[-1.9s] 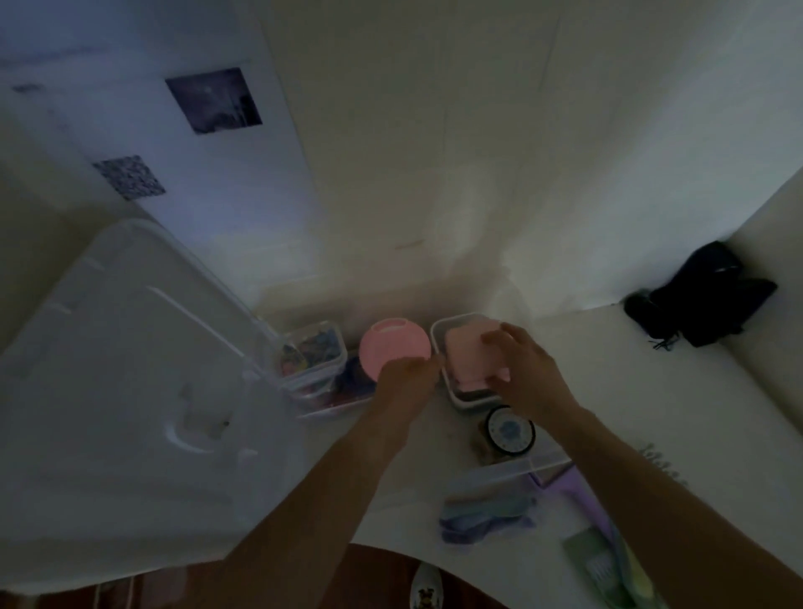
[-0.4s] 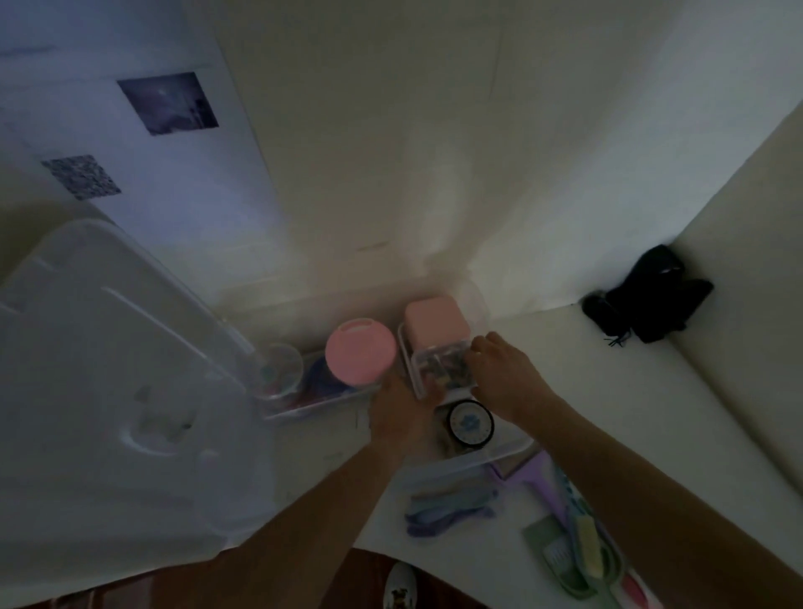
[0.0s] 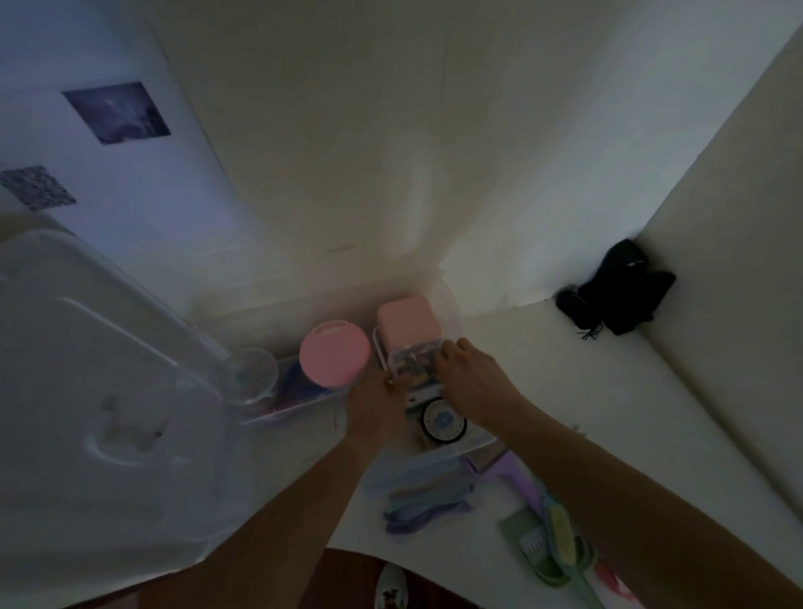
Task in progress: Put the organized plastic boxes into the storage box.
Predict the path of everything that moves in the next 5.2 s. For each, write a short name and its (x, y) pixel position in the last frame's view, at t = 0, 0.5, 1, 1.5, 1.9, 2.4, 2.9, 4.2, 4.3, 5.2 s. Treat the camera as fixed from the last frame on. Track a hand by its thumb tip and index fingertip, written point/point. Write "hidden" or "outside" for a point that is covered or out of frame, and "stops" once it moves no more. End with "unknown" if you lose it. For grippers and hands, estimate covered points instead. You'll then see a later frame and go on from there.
clear zip bag of pastel brushes: (427, 500) (427, 500) (427, 500) (427, 500) (427, 500) (427, 500) (431, 489) (320, 421) (311, 421) (327, 342)
purple lint roller with white roll: hidden (590, 512) (590, 512) (611, 483) (678, 535) (638, 485) stops
red-pink lint roller: (611, 580) (611, 580) (611, 580) (611, 580) (654, 568) (630, 507) (618, 501) stops
left hand: (402, 378)/(398, 396) (432, 361)/(412, 341) (589, 500)/(573, 461) (642, 545)/(622, 508) (660, 571)/(656, 535) (628, 518)/(619, 474) (422, 499)/(413, 474) (262, 456)/(250, 414) (256, 454)/(243, 414) (279, 359)/(274, 325)
right hand: (450, 381)/(443, 366) (503, 386)/(499, 350) (670, 518)/(673, 488) (677, 517)/(672, 501) (722, 580)/(710, 575) (651, 542)/(658, 519) (461, 493)/(460, 471) (363, 427)/(363, 382) (353, 421)/(353, 383) (348, 352)/(365, 330)

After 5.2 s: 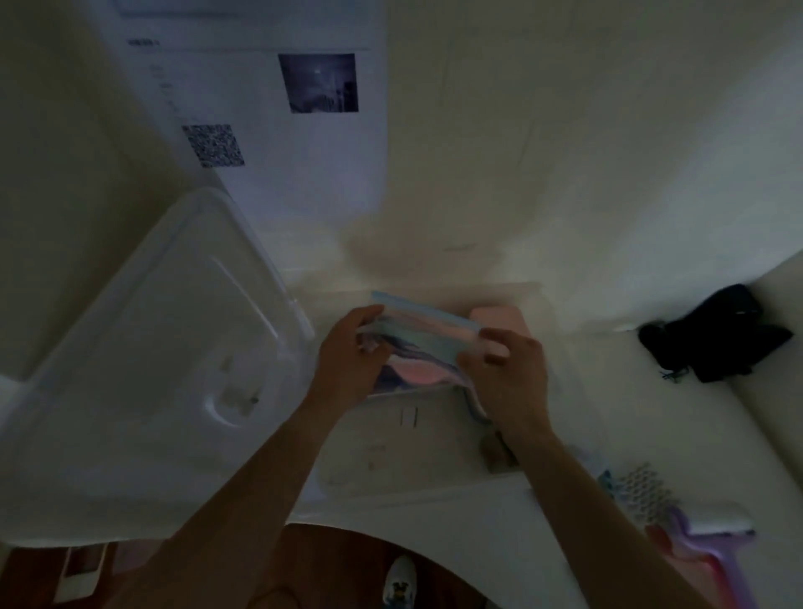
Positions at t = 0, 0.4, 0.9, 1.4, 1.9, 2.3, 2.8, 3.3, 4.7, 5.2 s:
clear zip bag of pastel brushes: (423, 339) (519, 346) (555, 380) (520, 350) stops
purple lint roller with white roll: (718, 541) (718, 541) (718, 541) (711, 538) (751, 533) outside (447, 340) (410, 415) (444, 413) (465, 435)
red-pink lint roller: (688, 560) (688, 560) (688, 560) (690, 556) (715, 546) outside (433, 387) (412, 453) (452, 454) (419, 456)
slim blue brush with yellow bristles: (605, 481) (605, 481) (605, 481) (605, 481) (618, 504) (704, 514) (464, 406) (392, 480) (363, 424) (368, 402)
left hand: (383, 349)/(383, 314) (512, 330)/(513, 309) (576, 359)/(563, 329) (688, 570)/(657, 533) (652, 547)/(630, 525) (731, 518)/(734, 500) (408, 412)/(411, 377) (375, 467)/(367, 473) (344, 428)/(348, 418) (341, 401)/(348, 394)
right hand: (460, 357)/(476, 336) (525, 376)/(537, 367) (584, 391)/(593, 362) (713, 593)/(748, 589) (758, 588)/(766, 597) outside (480, 396)/(468, 372) (444, 452)/(439, 435) (467, 444)/(470, 450) (406, 433)/(399, 426)

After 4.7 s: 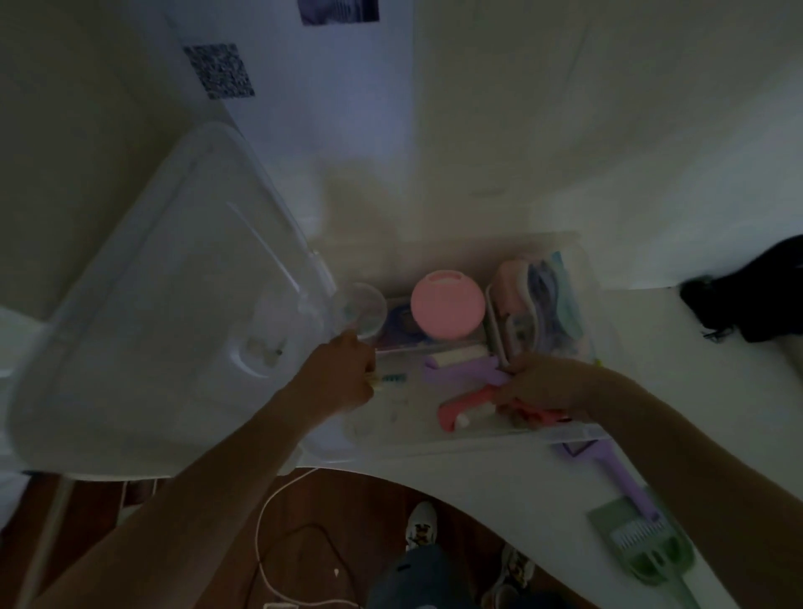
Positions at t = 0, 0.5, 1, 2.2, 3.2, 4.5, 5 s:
purple lint roller with white roll: (469, 368) (491, 390) (425, 397) (425, 397) (469, 403) (453, 410) (453, 410)
red-pink lint roller: (477, 408) (443, 409) (412, 410) (438, 418) stops
purple lint roller with brown roll: (602, 456) (602, 456) (602, 456) hidden hidden (743, 433) (497, 329)
slim blue brush with yellow bristles: (386, 378) (392, 356) (398, 354) (394, 368) (409, 367) (426, 365) (426, 365)
left hand: (367, 380)/(371, 371) (364, 354)/(371, 348) (368, 351)/(375, 346) (342, 408)/(346, 400) (367, 404)/(387, 375) (733, 479)/(712, 471) (436, 333)/(442, 373)
right hand: (493, 399)/(496, 405) (430, 387)/(422, 380) (443, 382)/(438, 381) (438, 378)/(432, 368) (498, 393)/(483, 389) (745, 481)/(751, 467) (561, 374)/(554, 332)

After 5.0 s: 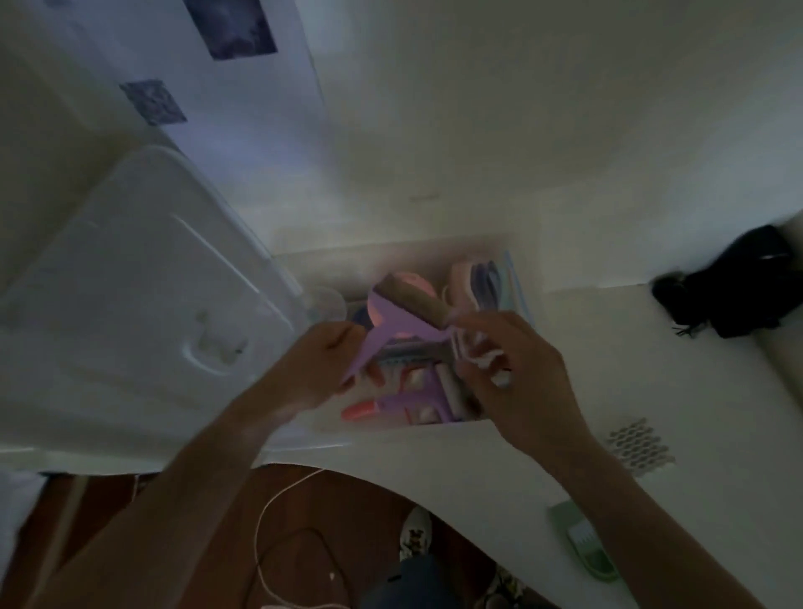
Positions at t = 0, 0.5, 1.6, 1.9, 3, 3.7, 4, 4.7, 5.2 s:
purple lint roller with brown roll: (401, 320) (383, 394) (397, 390) (396, 399) (392, 394) (391, 403) stops
green mini dustpan and brush set: (586, 540) (586, 540) (586, 540) (586, 540) (586, 540) (586, 540) (586, 540) (640, 481) (374, 348)
left hand: (360, 328)/(368, 365) (376, 376)/(373, 396) (361, 398)/(360, 403) (356, 420)/(364, 398) (361, 413)/(367, 383) (571, 424)/(562, 397) (648, 488)/(655, 480) (619, 486)/(591, 481) (350, 365)/(341, 361)
right hand: (466, 362)/(454, 322) (404, 401)/(396, 383) (419, 383)/(423, 373) (428, 394)/(425, 370) (417, 393)/(417, 385) (634, 449)/(623, 436) (680, 566)/(681, 539) (710, 543)/(708, 476) (400, 383)/(404, 327)

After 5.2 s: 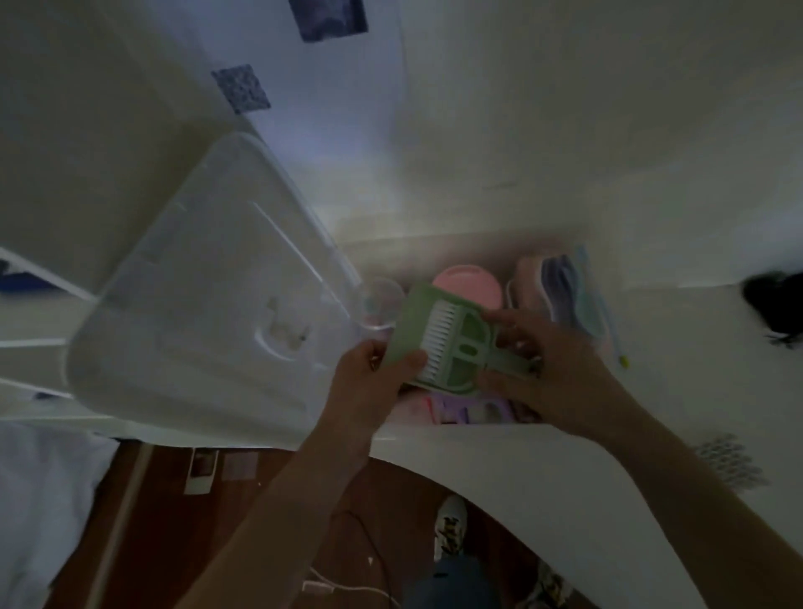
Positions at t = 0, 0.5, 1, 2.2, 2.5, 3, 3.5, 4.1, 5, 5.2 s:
green mini dustpan and brush set: (445, 342) (397, 312) (445, 348) (478, 365) stops
white lattice cube holder: (728, 462) (728, 462) (728, 462) (728, 462) (728, 462) (718, 462) (708, 461) (544, 323) (379, 298) (512, 312)
left hand: (423, 358)/(413, 354) (369, 335)/(361, 322) (431, 358)/(428, 340) (482, 369)/(475, 363) (456, 377)/(457, 377) (761, 441)/(752, 398) (738, 474)/(714, 472) (542, 327)/(556, 295) (365, 329)/(347, 290) (349, 336)/(346, 286)
right hand: (478, 380)/(482, 321) (439, 327)/(440, 294) (461, 389)/(481, 357) (481, 402)/(483, 392) (488, 398)/(486, 390) (746, 451)/(741, 440) (754, 476)/(752, 454) (600, 337)/(611, 305) (399, 317)/(392, 298) (423, 299)/(418, 281)

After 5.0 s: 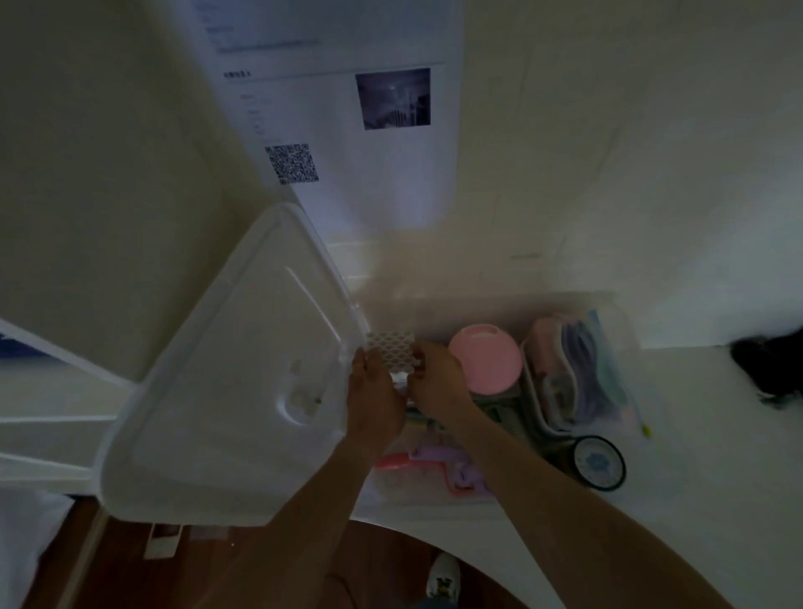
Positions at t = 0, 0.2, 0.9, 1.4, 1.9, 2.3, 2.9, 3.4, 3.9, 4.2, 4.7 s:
purple lint roller with brown roll: (443, 456) (443, 456) (443, 456) (443, 456) (443, 456) (443, 456) (583, 498) (567, 495) (576, 497) (603, 510) (603, 510)
green mini dustpan and brush set: (502, 422) (502, 422) (502, 422) (502, 422) (502, 422) (502, 422) (502, 422) (502, 422) (502, 422) (623, 486) (620, 479)
white lattice cube holder: (391, 354) (523, 372) stops
large clear storage box: (496, 402) (496, 402) (493, 402) (602, 443) (634, 456) (644, 458) stops
left hand: (386, 392)/(365, 350) (371, 401)/(369, 348) (351, 431)/(356, 384) (452, 436)/(469, 389) (500, 446)/(508, 399) (569, 473)/(573, 444) (562, 507)/(546, 458) (531, 502)/(535, 473) (543, 501)/(543, 473) (529, 489)/(545, 448) (580, 472)/(585, 467)
right hand: (421, 380)/(411, 359) (451, 366)/(444, 346) (657, 407)/(652, 369) outside outside (795, 535)/outside (674, 555)/(684, 576) (604, 520)/(602, 512) (619, 516)/(606, 499) (688, 535)/(668, 516) (680, 517)/(663, 508)

